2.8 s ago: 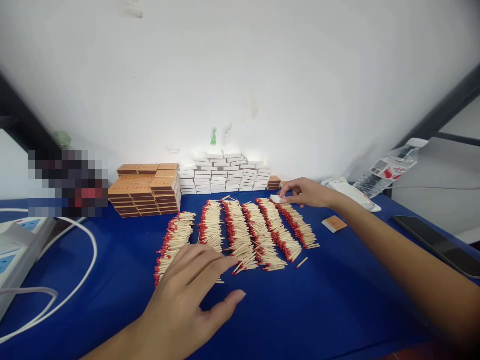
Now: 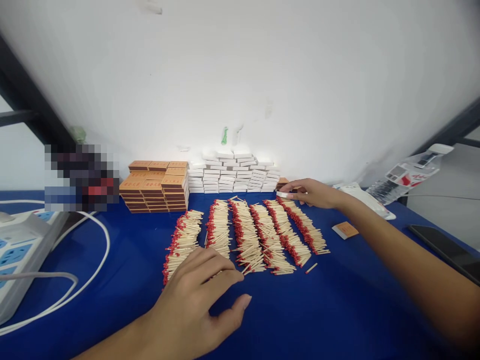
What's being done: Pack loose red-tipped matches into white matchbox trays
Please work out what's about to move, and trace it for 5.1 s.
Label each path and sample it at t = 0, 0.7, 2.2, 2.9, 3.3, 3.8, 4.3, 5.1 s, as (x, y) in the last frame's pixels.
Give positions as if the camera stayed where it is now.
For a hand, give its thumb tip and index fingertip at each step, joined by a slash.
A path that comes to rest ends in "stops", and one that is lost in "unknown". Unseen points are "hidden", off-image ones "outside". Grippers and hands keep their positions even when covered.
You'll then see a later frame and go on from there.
right hand: (283, 197)/(281, 196) (281, 192)/(278, 195) (285, 186)/(287, 195) (285, 187)/(289, 195) (284, 189)/(286, 197) (286, 192)/(286, 199) (284, 191)/(285, 198) (277, 193)/(277, 201)

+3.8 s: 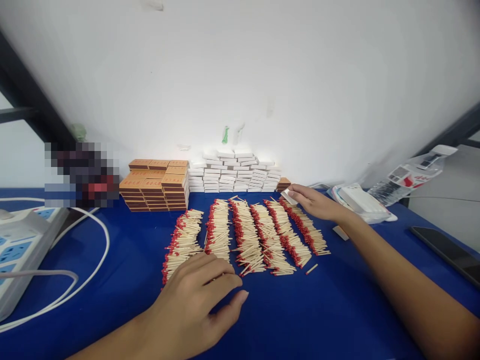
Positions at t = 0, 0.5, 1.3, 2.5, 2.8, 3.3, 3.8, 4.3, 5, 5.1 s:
white matchbox tray: (289, 197) (287, 196) (279, 198) (279, 202) (280, 200) (289, 196) (292, 202) (297, 193) (245, 260) (237, 250)
left hand: (239, 289)/(245, 288) (240, 289)/(246, 288) (240, 290)/(245, 290) (241, 292)/(245, 292) (241, 291)/(245, 291) (242, 291)/(247, 293) (241, 290)/(246, 292) (240, 288)/(247, 289) (240, 268)/(247, 243) (237, 261)/(237, 237)
right hand: (286, 192)/(287, 199) (285, 191)/(285, 199) (277, 193)/(278, 201) (278, 198)/(279, 205) (280, 194)/(280, 201) (287, 191)/(287, 198) (291, 196)/(285, 200) (296, 186)/(292, 197) (248, 235)/(238, 235) (244, 247)/(239, 228)

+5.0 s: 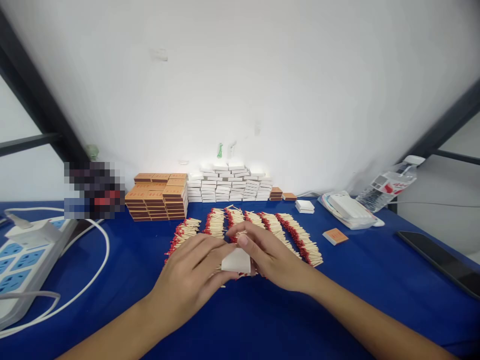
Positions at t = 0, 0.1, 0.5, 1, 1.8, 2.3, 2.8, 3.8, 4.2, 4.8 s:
white matchbox tray: (235, 261) (229, 252) (241, 205) (256, 171) (256, 171) (256, 171) hidden hidden hidden hidden
white matchbox tray: (305, 204) (305, 204) (305, 204) (305, 204) (274, 173) (253, 167) stops
orange matchbox sleeve: (336, 236) (336, 236) (336, 236) (336, 236) (336, 236) hidden hidden (333, 234) (258, 220) (219, 242)
left hand: (232, 269)/(237, 246) (229, 263)/(229, 241) (223, 256)/(216, 230) (213, 254)/(217, 252) (214, 259)/(219, 260) (215, 261)/(220, 262) (215, 262)/(219, 264) (218, 266)/(221, 270) (221, 263)/(223, 240) (214, 253)/(216, 236)
right hand: (237, 238)/(231, 240) (235, 249)/(231, 233) (253, 208)/(249, 210) (270, 169)/(269, 168) (281, 176)/(282, 179) (259, 167)/(258, 167) (254, 171)/(255, 166) (326, 238)/(339, 236) (255, 230)/(263, 224) (214, 257)/(229, 247)

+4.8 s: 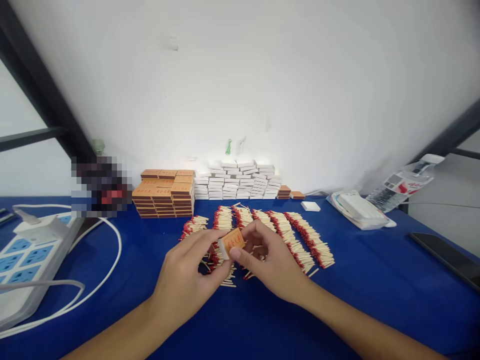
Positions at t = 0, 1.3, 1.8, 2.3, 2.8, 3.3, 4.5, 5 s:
orange matchbox sleeve: (233, 241) (313, 187) (199, 185) (159, 182) (164, 178) stops
white matchbox tray: (222, 248) (232, 246) (242, 268) (234, 270) (235, 269) (218, 247) (167, 225) (165, 230)
small bunch of red-tipped matches: hidden (230, 246) (242, 267) (238, 269) (238, 267) (222, 245) (167, 224) (166, 234)
left hand: (226, 251)/(229, 234) (232, 257)/(225, 237) (241, 281)/(238, 256) (237, 279)/(234, 259) (237, 277)/(234, 257) (222, 255)/(220, 236) (176, 227)/(175, 216) (176, 240)/(175, 227)
right hand: (227, 256)/(241, 245) (315, 180)/(318, 194) (201, 186)/(211, 192) (152, 177)/(161, 185) (163, 179)/(174, 180) (174, 174)/(179, 178) (288, 209)/(296, 217) (286, 212)/(294, 219)

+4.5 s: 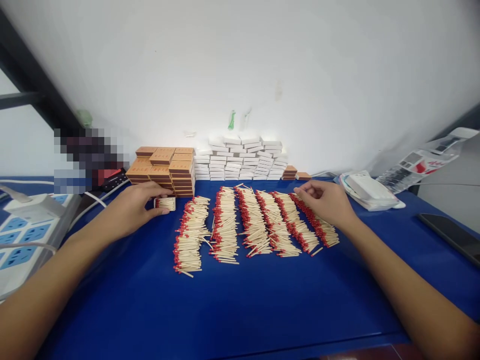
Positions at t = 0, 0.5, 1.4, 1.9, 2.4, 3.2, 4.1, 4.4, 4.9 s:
white matchbox tray: (165, 204) (163, 209) (165, 211) (180, 198) (242, 198) (259, 126) (271, 132) stops
small bunch of red-tipped matches: (165, 204) (164, 214) stops
orange matchbox sleeve: (303, 176) (303, 176) (303, 176) (303, 176) (303, 176) (303, 176) (302, 173) (315, 168) (231, 214)
left hand: (175, 206)/(174, 196) (175, 219)/(174, 207) (173, 216)/(175, 202) (185, 193)/(188, 191) (206, 206)/(217, 210) (193, 207)/(185, 225) (195, 206)/(194, 202) (196, 208)/(196, 203) (224, 234)/(223, 205)
right hand: (293, 188)/(300, 197) (290, 191)/(299, 199) (291, 191)/(299, 199) (271, 213)/(261, 213) (258, 206)/(248, 210) (270, 131)/(264, 137) (296, 176)/(304, 177) (308, 172)/(316, 170) (227, 229)/(236, 205)

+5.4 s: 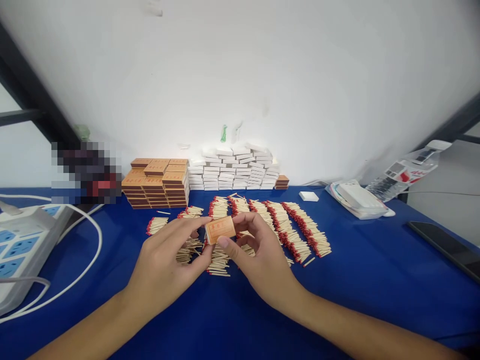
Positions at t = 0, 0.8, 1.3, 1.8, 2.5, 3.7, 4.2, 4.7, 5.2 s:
orange matchbox sleeve: (221, 230) (225, 232) (284, 180) (325, 198) hidden hidden hidden hidden hidden
white matchbox tray with matches: hidden (207, 238) (200, 226) (205, 235) (242, 332) (243, 326) (243, 326) (240, 316) (240, 316)
orange matchbox: (283, 178) (283, 178) (283, 178) (283, 178) (282, 180) (284, 178) (285, 178) (309, 187) (296, 187)
left hand: (208, 242)/(210, 221) (211, 248)/(208, 223) (200, 237)/(194, 216) (205, 245)/(201, 223) (238, 355)/(238, 315) (243, 352)/(243, 302) (241, 347)/(240, 305) (238, 335)/(233, 305) (238, 338)/(235, 302)
right hand: (219, 238)/(231, 226) (230, 224)/(237, 234) (288, 175)/(293, 177) (328, 186)/(332, 183) (280, 179)/(285, 178) (278, 184)/(287, 177) (277, 182)/(289, 177) (300, 191)/(310, 186) (289, 194)/(298, 188)

